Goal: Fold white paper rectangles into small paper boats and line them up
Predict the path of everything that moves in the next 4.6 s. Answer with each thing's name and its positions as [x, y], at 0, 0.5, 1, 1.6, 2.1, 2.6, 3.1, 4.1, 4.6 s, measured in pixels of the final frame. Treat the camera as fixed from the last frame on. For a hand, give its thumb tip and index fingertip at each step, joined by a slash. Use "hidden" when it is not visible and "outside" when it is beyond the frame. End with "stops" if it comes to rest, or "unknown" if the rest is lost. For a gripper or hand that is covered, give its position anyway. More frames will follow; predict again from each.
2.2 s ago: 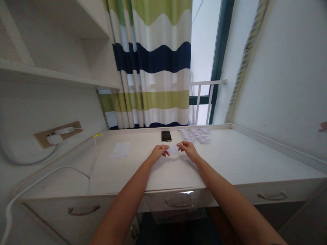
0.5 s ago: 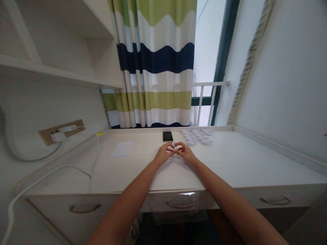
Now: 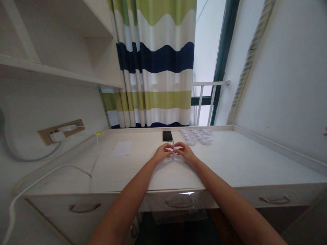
left hand: [176, 153]/[172, 149] [176, 155]/[175, 147] [176, 152]/[175, 148] [172, 148]/[173, 145] [171, 146]/[173, 145] [173, 146]/[170, 145] [176, 149]/[173, 148] [177, 151]/[175, 152] [175, 148]/[172, 151]
right hand: [173, 150]/[174, 147] [177, 151]/[175, 148] [178, 148]/[176, 146] [178, 149]/[174, 145] [176, 148]/[174, 144] [178, 146]/[173, 146] [175, 147]/[174, 148] stops

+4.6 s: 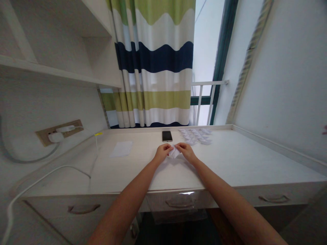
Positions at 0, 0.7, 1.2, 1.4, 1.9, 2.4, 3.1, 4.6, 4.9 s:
left hand: [175, 148]/[172, 151] [173, 146]/[172, 149] [171, 145]/[172, 143] [171, 145]/[172, 149] [173, 145]/[170, 151] [174, 148]/[172, 151] [175, 152]/[172, 150] [172, 149]/[171, 146] [172, 148]/[171, 147]

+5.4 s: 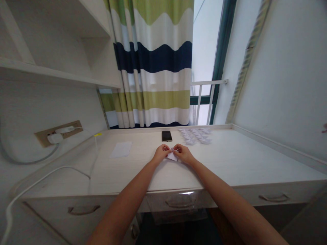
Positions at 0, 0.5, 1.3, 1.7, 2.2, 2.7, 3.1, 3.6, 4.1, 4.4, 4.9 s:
folded white paper: [172, 156] [173, 156] [174, 156] [173, 155] [170, 149] stops
left hand: [173, 151]/[169, 150] [174, 150]/[171, 149] [175, 153]/[172, 152] [173, 150]/[172, 150] [170, 146]/[169, 146] stops
right hand: [173, 151]/[174, 151] [172, 152]/[174, 151] [173, 149]/[174, 152] [173, 148]/[175, 151] [173, 149]/[173, 150] [176, 146]/[177, 143] [175, 147]/[176, 144] [175, 147]/[176, 146] [175, 148]/[173, 146] stops

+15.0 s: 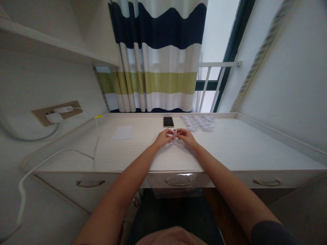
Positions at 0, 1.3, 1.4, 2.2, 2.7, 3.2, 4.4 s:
right hand: [175, 135]/[174, 132] [177, 135]/[174, 134] [176, 135]/[174, 133] [174, 135]/[175, 138] [174, 135]/[176, 138] stops

